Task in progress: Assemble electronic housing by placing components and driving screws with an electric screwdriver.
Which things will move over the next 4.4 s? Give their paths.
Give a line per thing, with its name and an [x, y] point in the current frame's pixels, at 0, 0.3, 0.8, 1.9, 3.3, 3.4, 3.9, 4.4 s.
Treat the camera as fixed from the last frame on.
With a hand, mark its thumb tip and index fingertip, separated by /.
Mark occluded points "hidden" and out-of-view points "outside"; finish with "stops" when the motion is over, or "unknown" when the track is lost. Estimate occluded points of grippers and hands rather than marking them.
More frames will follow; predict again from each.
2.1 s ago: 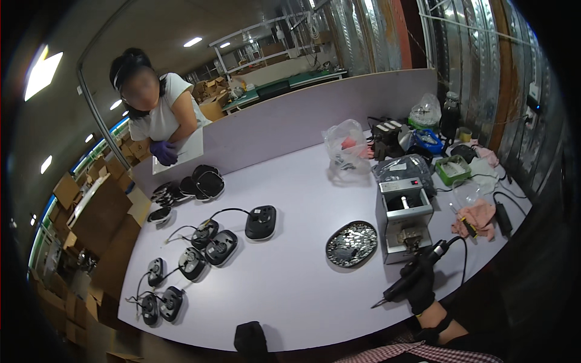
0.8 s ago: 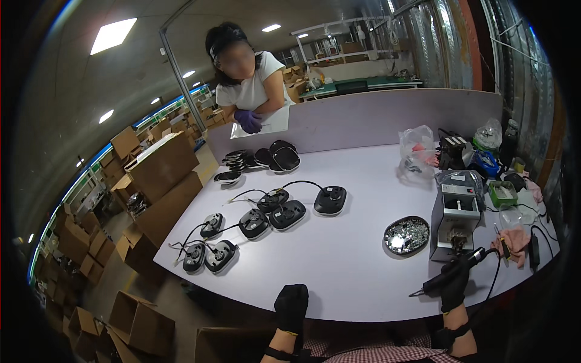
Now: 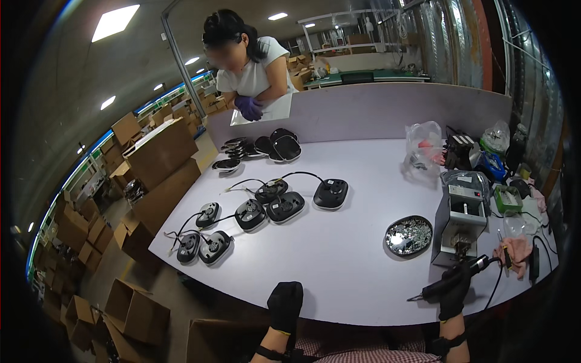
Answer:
black housing with cable: [330, 193] [330, 193] [330, 193] [331, 193] [354, 270] stops
left hand: [297, 285]/[296, 288] [297, 285]/[296, 287] [297, 286]/[295, 289] [346, 201]/[322, 189] [358, 291]/[348, 257] [358, 288]/[346, 258] [360, 286]/[352, 259] [359, 285]/[347, 257]
right hand: [464, 264]/[461, 266] [467, 263]/[461, 265] [466, 262]/[460, 265] [472, 273]/[466, 271] [464, 271]/[460, 269] [465, 272]/[461, 269] [466, 268]/[463, 268] [473, 271]/[468, 270]

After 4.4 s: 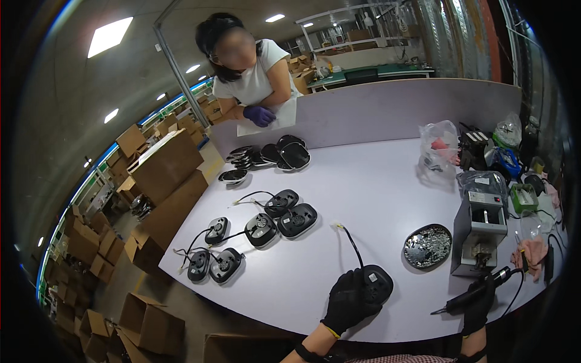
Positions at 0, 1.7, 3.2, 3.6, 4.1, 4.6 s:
black electric screwdriver: [477, 290] [487, 279] stops
black housing with cable: [372, 285] [372, 284] [402, 302] [405, 308] [395, 285] [399, 296]
left hand: [378, 301]/[364, 273] [377, 302]/[366, 275] [399, 333]/[393, 282] [379, 310]/[384, 303] [378, 301]/[380, 293] [237, 274]/[238, 262]
right hand: [491, 277]/[486, 275] [446, 299]/[450, 280] [391, 314]/[407, 274] [415, 309]/[411, 265] [402, 301]/[404, 278] [409, 308]/[406, 288]

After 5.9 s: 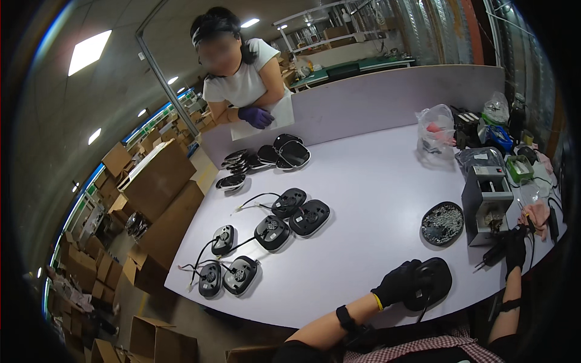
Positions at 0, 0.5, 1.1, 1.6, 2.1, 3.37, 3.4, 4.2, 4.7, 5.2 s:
black electric screwdriver: [502, 248] [507, 247] [521, 238] [518, 241] [534, 208] [486, 218] [485, 218] [464, 219] [534, 207] [520, 236]
black housing with cable: [427, 283] [428, 284] [427, 280] [432, 284] [434, 283] [440, 280] [440, 280] [438, 284] [439, 282] [443, 279]
left hand: [420, 291]/[430, 281] [426, 287]/[421, 265] [430, 295]/[435, 273] [431, 304]/[435, 260] [431, 303]/[437, 257] [442, 303]/[439, 259] [442, 303]/[440, 259] [439, 299]/[440, 263] [437, 303]/[437, 259] [439, 302]/[441, 256]
right hand: [513, 231]/[521, 224] [520, 229]/[529, 223] [547, 214]/[533, 202] [539, 208]/[531, 200] [548, 186]/[545, 175] [481, 209]/[475, 206] [480, 210]/[476, 203] [442, 228]/[442, 207] [537, 188]/[537, 179] [525, 217]/[523, 205]

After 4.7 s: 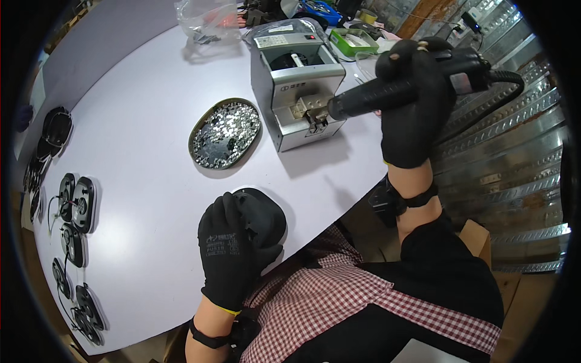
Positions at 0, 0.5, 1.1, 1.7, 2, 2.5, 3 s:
black electric screwdriver: [404, 88] [381, 143] [337, 221] [385, 170] [392, 90] [319, 133] [245, 140]
black housing with cable: [253, 222] [257, 215] [259, 215] [262, 218] [282, 217] [278, 214] [277, 216]
left hand: [270, 245]/[231, 195] [273, 241]/[236, 190] [276, 237]/[236, 192] [277, 238]/[246, 188] [294, 242]/[290, 189] [302, 244]/[304, 205] [298, 245]/[304, 209]
right hand: [415, 56]/[412, 41] [391, 109]/[381, 85] [335, 239]/[329, 202] [422, 155]/[393, 139] [390, 65]/[401, 47] [337, 110]/[323, 79] [224, 157]/[222, 119]

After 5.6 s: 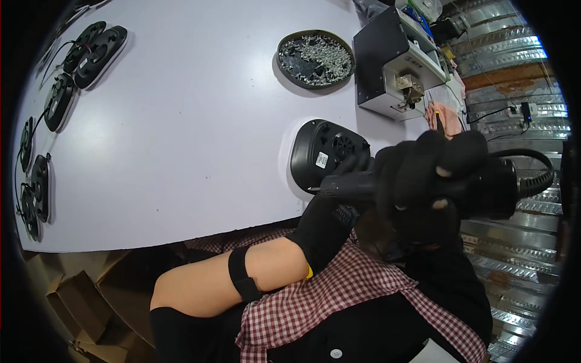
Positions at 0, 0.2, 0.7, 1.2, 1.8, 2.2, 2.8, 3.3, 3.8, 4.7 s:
black electric screwdriver: [418, 188] [414, 207] [432, 173] [439, 136] [435, 132] [436, 135] [434, 151] [428, 142] [409, 143] [394, 134]
left hand: [361, 203]/[372, 172] [360, 208]/[375, 177] [356, 207]/[362, 178] [287, 55]/[291, 51] [282, 58]/[283, 55] [260, 75]/[259, 76] [316, 136]/[319, 141] [336, 142]/[334, 125] outside [207, 60]/[231, 37]
right hand: [437, 189]/[444, 161] [456, 230]/[445, 202] [526, 197]/[526, 169] [491, 131]/[487, 110] [487, 120]/[481, 104] [494, 130]/[486, 109] [510, 156]/[510, 133] [486, 142]/[483, 123] [448, 132]/[441, 126] [418, 114]/[424, 109]

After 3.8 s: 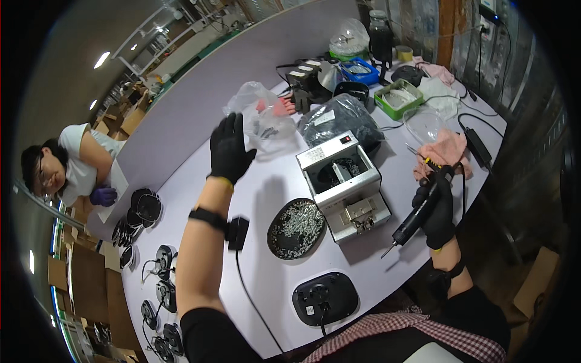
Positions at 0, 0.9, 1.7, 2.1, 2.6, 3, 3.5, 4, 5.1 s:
black electric screwdriver: [421, 211] [414, 201] [387, 230] stops
clear plastic parts bag: [261, 118] [218, 249] [222, 259] [236, 249] [240, 245] [216, 246] [203, 222] [193, 234] [193, 234]
handful of small black clips: hidden hidden hidden hidden [220, 252] [216, 283] [257, 277] stops
left hand: [251, 149]/[240, 115] [237, 276]/[237, 266] [256, 284]/[254, 276] [223, 275]/[213, 267] [208, 255]/[217, 254] [193, 262]/[194, 258] [190, 267]/[188, 260] [249, 282]/[243, 277] [321, 317]/[303, 310]
right hand: [442, 175]/[433, 175] [414, 174]/[418, 160] [247, 253]/[244, 248] [230, 254]/[231, 253] [230, 254]/[219, 255] [209, 275]/[209, 272] [265, 252]/[259, 249] [246, 282]/[245, 274] [327, 286]/[321, 270]

